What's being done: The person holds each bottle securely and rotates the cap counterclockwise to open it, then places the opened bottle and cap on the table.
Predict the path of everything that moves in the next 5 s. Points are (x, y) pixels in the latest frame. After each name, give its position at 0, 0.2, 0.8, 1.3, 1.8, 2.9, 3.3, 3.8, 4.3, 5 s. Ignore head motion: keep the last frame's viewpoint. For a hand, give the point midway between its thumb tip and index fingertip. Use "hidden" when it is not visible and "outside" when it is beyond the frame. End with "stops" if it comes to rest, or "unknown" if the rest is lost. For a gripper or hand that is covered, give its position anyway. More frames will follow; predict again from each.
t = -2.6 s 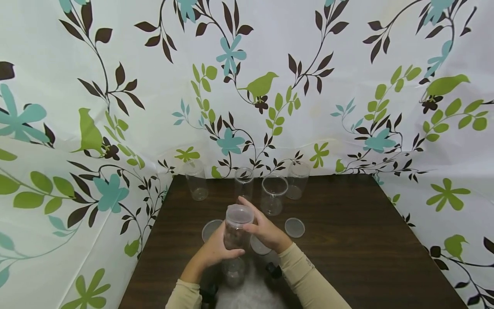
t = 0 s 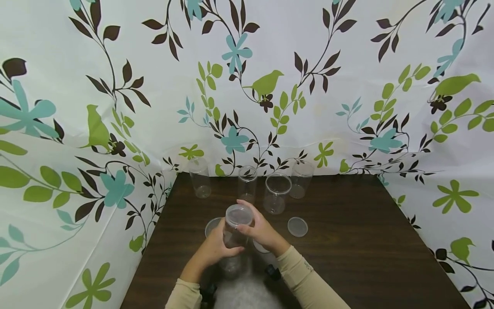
clear plastic bottle: (234, 240) (234, 241) (221, 236) (217, 234) (213, 231) (210, 209) (206, 201) (205, 198) (211, 189) (222, 182)
translucent round cap: (239, 215) (239, 215) (252, 201) (255, 202) (253, 214) (256, 217) stops
left hand: (236, 235) (236, 235) (224, 233) (219, 231) (214, 229) (206, 208) (204, 203) (203, 201) (207, 189) (218, 184)
right hand: (233, 215) (233, 214) (250, 202) (253, 202) (249, 215) (252, 221) stops

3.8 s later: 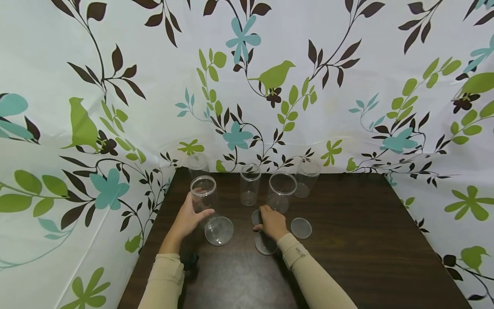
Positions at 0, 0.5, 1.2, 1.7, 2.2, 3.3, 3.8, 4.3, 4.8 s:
clear plastic bottle: (205, 201) (213, 190) (225, 181) stops
clear plastic bottle: (198, 169) (198, 169) (198, 169) (198, 169) (198, 169) (195, 180) (191, 204) (213, 229) (241, 243)
translucent round cap: (197, 159) (197, 159) (197, 159) (197, 159) (197, 159) (192, 165) (190, 182) (215, 202) (249, 219)
left hand: (203, 202) (207, 188) (219, 182) (218, 185) (207, 200) (188, 175) (185, 195) (209, 218) (241, 234)
right hand: (255, 222) (255, 223) (255, 223) (255, 223) (255, 224) (255, 222) (252, 219) (246, 209) (241, 215)

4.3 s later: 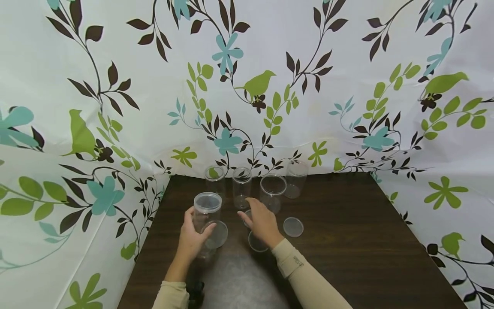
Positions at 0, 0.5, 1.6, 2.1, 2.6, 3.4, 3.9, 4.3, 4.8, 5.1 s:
clear plastic bottle: (206, 227) (233, 239) (228, 237) (231, 241) (232, 242) (230, 246) (225, 240) (220, 232) (226, 238) (228, 245)
translucent round cap: (208, 202) (239, 214) (232, 210) (239, 214) (236, 213) (235, 217) (226, 210) (220, 206) (231, 213) (234, 217)
left hand: (203, 218) (233, 232) (230, 228) (235, 233) (233, 232) (233, 238) (226, 230) (221, 226) (228, 231) (231, 236)
right hand: (238, 209) (232, 213) (241, 212) (233, 214) (239, 211) (231, 217) (236, 209) (233, 212) (228, 215) (227, 219)

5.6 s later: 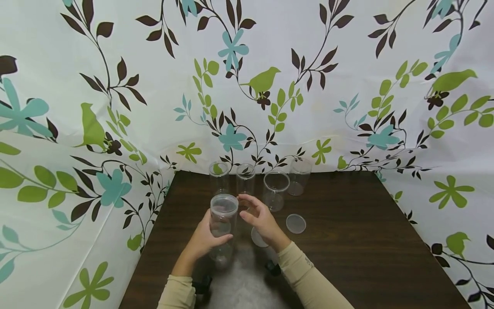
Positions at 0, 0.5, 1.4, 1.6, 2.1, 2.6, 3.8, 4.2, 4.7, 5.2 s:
clear plastic bottle: (222, 231) (225, 233) (221, 234) (219, 232) (227, 238) (227, 239) (219, 234) (227, 240) (219, 234) (217, 230)
translucent round cap: (224, 204) (229, 207) (222, 206) (220, 205) (230, 212) (231, 213) (220, 206) (231, 214) (221, 206) (217, 205)
right hand: (235, 207) (231, 211) (235, 208) (234, 210) (226, 215) (227, 215) (229, 216) (226, 216) (230, 211) (227, 215)

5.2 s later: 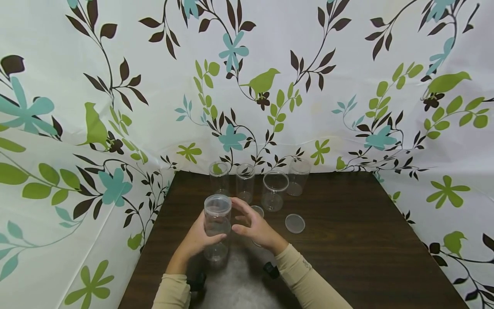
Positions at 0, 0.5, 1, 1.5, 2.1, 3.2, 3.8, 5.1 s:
clear plastic bottle: (217, 229) (227, 239) (221, 235) (218, 232) (225, 237) (191, 205) (194, 193) (193, 192)
translucent round cap: (218, 204) (232, 213) (224, 209) (218, 207) (230, 212) (258, 199) (265, 198) (302, 198)
left hand: (218, 222) (230, 230) (222, 227) (217, 225) (229, 231) (184, 202) (185, 191) (185, 196)
right hand: (228, 213) (224, 215) (230, 211) (227, 215) (224, 213) (257, 200) (264, 198) (303, 197)

